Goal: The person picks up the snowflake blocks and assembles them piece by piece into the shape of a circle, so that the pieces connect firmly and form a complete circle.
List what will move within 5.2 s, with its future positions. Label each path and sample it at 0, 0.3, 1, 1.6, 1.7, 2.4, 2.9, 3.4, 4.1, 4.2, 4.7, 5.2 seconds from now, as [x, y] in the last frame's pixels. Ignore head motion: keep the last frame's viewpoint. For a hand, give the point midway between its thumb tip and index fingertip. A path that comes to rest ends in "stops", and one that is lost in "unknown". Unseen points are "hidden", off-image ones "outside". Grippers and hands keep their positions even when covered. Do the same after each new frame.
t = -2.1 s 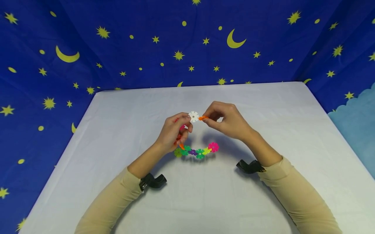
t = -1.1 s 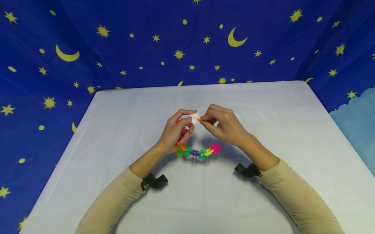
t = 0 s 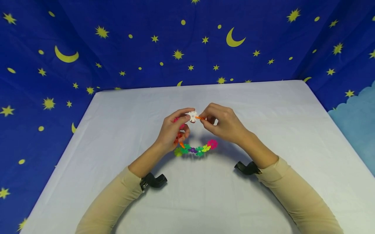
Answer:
orange snowflake block: [200, 118] [200, 118] [196, 114] [196, 113] [196, 113] [196, 113] [196, 112] [197, 114] [195, 111] stops
neon yellow snowflake block: [178, 152] [178, 152] [178, 152] [178, 152] [178, 152] [178, 152] [177, 152] [185, 147] [195, 139] [196, 136] [198, 121] [204, 114]
left hand: [190, 113] [190, 113] [184, 108] [184, 107] [184, 107] [184, 107] [185, 108] [186, 109] [184, 107] stops
right hand: [200, 121] [201, 121] [198, 125] [186, 148] [185, 151] [181, 157] [182, 156] [181, 158] [190, 140] [192, 134] [197, 120] [202, 111]

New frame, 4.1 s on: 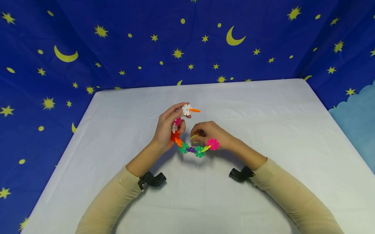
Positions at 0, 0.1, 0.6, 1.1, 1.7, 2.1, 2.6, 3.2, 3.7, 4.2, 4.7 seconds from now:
neon yellow snowflake block: [195, 138] [196, 135] [198, 120] [204, 113] [205, 114] [205, 115] [203, 117] [203, 118] [203, 116] [200, 110] [200, 112]
left hand: [184, 106] [182, 106] [182, 106] [183, 107] [184, 107] [185, 109] [187, 110] [189, 112] [187, 110] [183, 107] [182, 109]
right hand: [190, 139] [192, 133] [198, 119] [202, 110] [202, 110] [202, 112] [201, 115] [201, 116] [201, 113] [203, 109] [191, 131]

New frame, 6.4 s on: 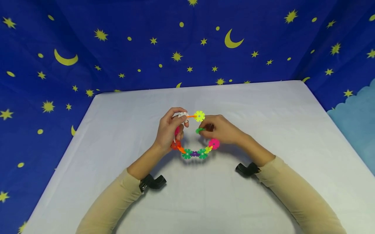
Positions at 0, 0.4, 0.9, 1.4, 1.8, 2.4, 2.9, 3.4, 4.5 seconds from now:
green snowflake block: [200, 131] [206, 122] [207, 121] [208, 121] [209, 119] [207, 122] [206, 124] [204, 119] [203, 119]
right hand: [199, 134] [204, 127] [206, 125] [207, 123] [208, 122] [206, 124] [206, 127] [202, 122] [200, 121]

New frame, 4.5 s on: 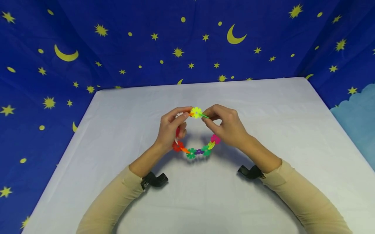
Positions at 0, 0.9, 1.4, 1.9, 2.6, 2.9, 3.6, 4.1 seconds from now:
curved chain of multicolored snowflake blocks: [185, 150] [183, 141] [197, 139] [199, 141] [197, 142] stops
orange snowflake block: [191, 114] [178, 106] [188, 110] hidden hidden hidden hidden hidden
neon yellow snowflake block: [196, 112] [184, 103] [192, 107] [191, 112] [191, 114] [190, 114] [192, 116] [192, 117]
green snowflake block: [204, 116] [193, 106] [201, 109] [199, 112] [199, 116] [199, 116] [199, 119] [199, 120]
left hand: [187, 111] [175, 105] [184, 108] [188, 112] [187, 114] [187, 114] [189, 116] [189, 117]
right hand: [202, 118] [210, 125] [212, 115] [209, 116] [207, 121] [207, 121] [206, 122] [205, 124]

